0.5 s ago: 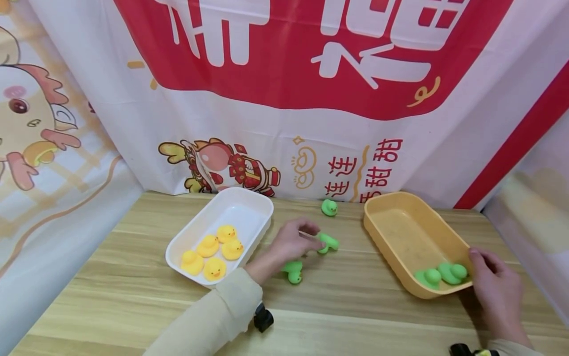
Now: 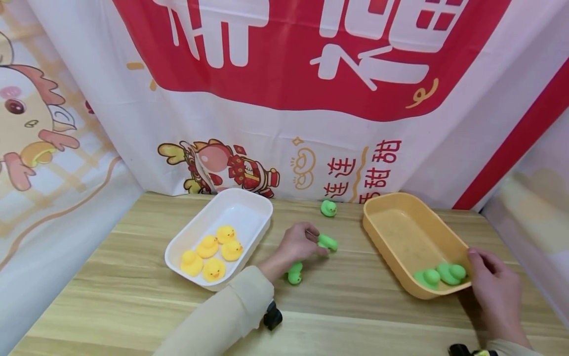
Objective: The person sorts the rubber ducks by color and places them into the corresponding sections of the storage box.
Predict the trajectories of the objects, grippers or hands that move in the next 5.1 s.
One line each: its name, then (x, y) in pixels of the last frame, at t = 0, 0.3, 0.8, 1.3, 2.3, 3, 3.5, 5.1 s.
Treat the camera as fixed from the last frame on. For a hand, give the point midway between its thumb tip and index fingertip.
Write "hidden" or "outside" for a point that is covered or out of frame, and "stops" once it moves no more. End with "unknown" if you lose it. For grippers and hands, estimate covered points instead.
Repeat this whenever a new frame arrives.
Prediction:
green rubber duck: (326, 243) (327, 244) (328, 238) (337, 233) (366, 222) (391, 225) (412, 240) hidden
left hand: (320, 244) (320, 244) (322, 239) (331, 231) (364, 217) (391, 220) (410, 235) unknown

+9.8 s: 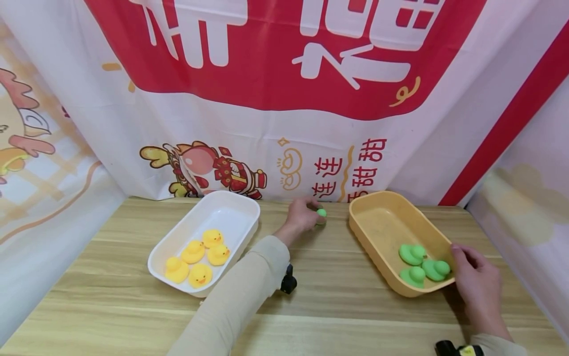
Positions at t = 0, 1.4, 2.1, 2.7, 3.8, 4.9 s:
green rubber duck: (321, 214) (337, 207) (363, 208) (383, 226) (398, 261) (393, 258)
left hand: (319, 214) (336, 205) (364, 208) (384, 226) (391, 257) (410, 232)

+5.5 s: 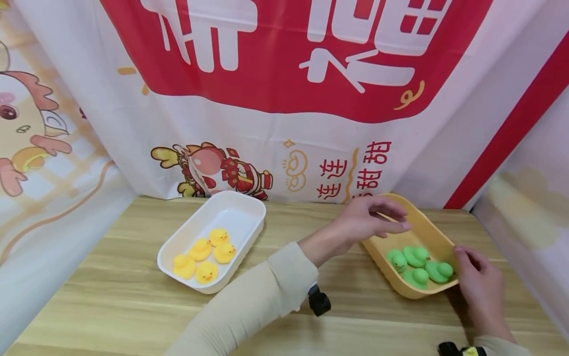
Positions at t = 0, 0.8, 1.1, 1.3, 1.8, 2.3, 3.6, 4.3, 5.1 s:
green rubber duck: (283, 269) (283, 269) (283, 269) (283, 267) (282, 260) (285, 257) (299, 237) (307, 217) (324, 212)
left hand: (401, 221) (298, 248) (290, 268) (288, 266) (280, 263) (279, 259) (291, 238) (301, 215) (317, 206)

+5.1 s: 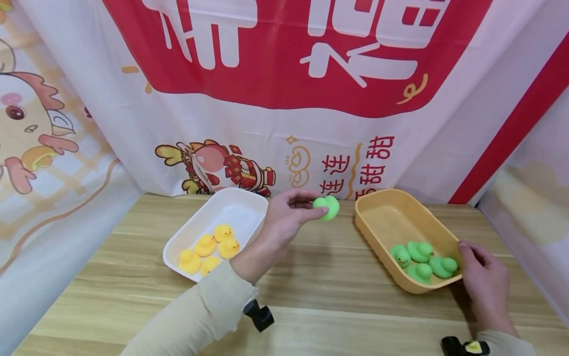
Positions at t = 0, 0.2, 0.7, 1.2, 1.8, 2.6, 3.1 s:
green rubber duck: (325, 208) (326, 208) (354, 211) (385, 220) (396, 228) (396, 234) (394, 237)
left hand: (319, 202) (320, 202) (350, 205) (383, 216) (390, 228) (390, 232) (395, 219)

